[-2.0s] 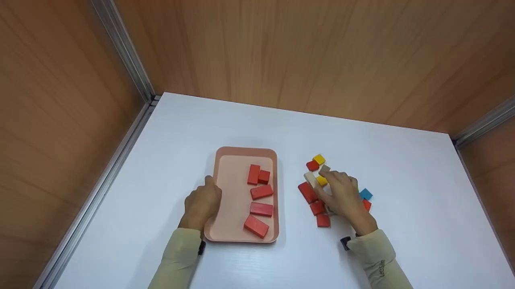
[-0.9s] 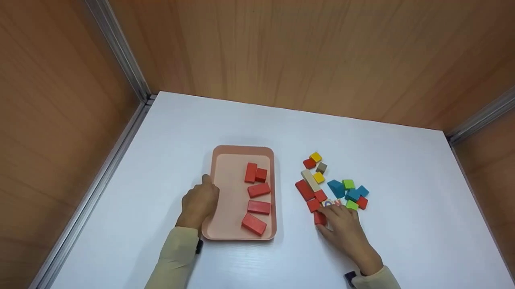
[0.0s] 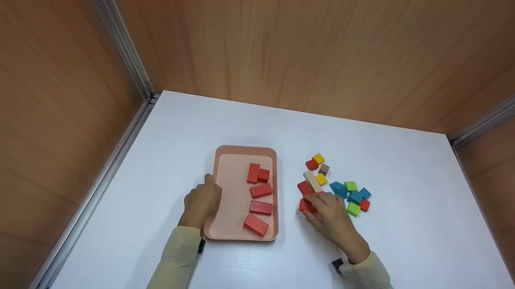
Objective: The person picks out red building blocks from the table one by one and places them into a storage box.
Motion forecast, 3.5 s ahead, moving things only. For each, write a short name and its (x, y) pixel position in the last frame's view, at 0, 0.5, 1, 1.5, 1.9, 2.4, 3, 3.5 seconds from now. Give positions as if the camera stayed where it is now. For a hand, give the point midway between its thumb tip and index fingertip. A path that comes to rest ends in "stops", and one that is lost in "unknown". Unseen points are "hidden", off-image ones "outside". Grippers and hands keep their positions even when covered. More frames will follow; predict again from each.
small red square block: (306, 206) (270, 194) (247, 194) (241, 202) stops
right hand: (298, 206) (264, 195) (242, 195) (237, 204) (235, 208) (234, 208) (242, 198) (264, 186)

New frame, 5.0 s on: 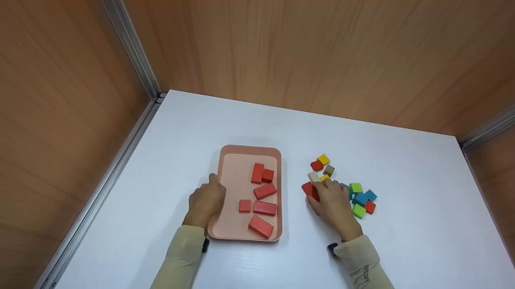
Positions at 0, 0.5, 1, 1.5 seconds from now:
long red rectangular block: (310, 191) (309, 191) (302, 180) (271, 169)
right hand: (306, 191) (304, 192) (298, 183) (268, 171)

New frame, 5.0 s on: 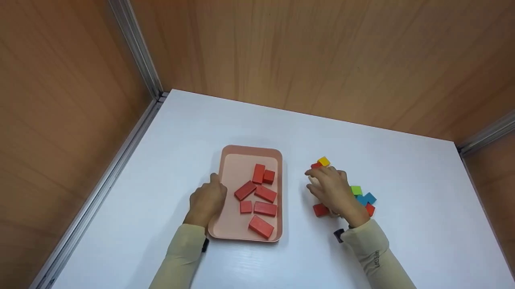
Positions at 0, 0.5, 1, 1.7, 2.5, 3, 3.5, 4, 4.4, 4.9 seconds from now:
small red square block: (320, 210) (320, 210) (319, 210) (293, 204) (239, 222) (237, 227) stops
right hand: (302, 181) (315, 198) (313, 212) (285, 205) (233, 225) (233, 229) (233, 227) (258, 208) (296, 195) (330, 192)

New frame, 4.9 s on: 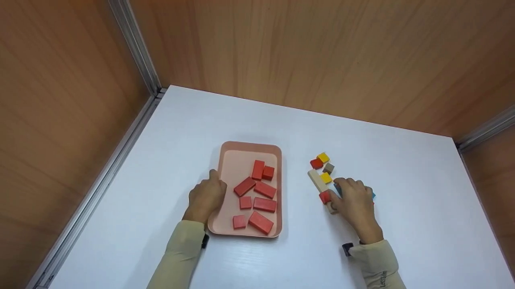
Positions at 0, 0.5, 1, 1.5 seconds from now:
small red square block: (325, 197) (326, 196) (326, 195) (306, 185)
right hand: (329, 188) (322, 197) (322, 197) (300, 186)

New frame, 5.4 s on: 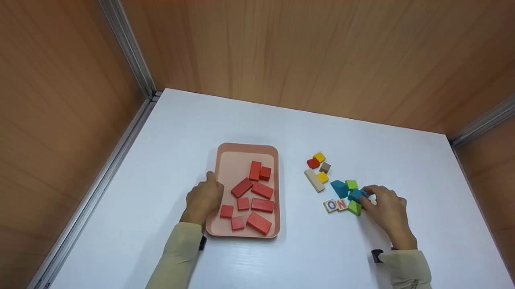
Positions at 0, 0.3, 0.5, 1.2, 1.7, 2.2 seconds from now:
bright red cube block: (365, 202) (364, 201) (364, 202) (369, 196) (333, 170) (293, 156)
right hand: (359, 194) (362, 199) (361, 201) (366, 197) (330, 172) (291, 157)

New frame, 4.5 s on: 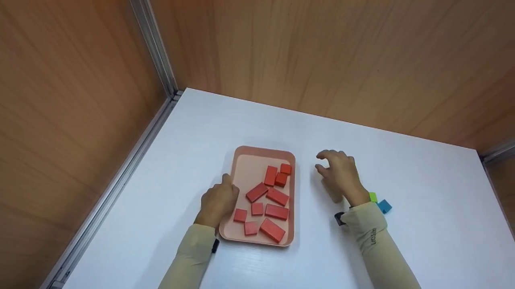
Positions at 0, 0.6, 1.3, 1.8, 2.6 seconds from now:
small dark red block: hidden (330, 172) (330, 172) (329, 172) (302, 157)
right hand: (312, 162) (332, 164) (327, 171) (326, 172) (297, 159)

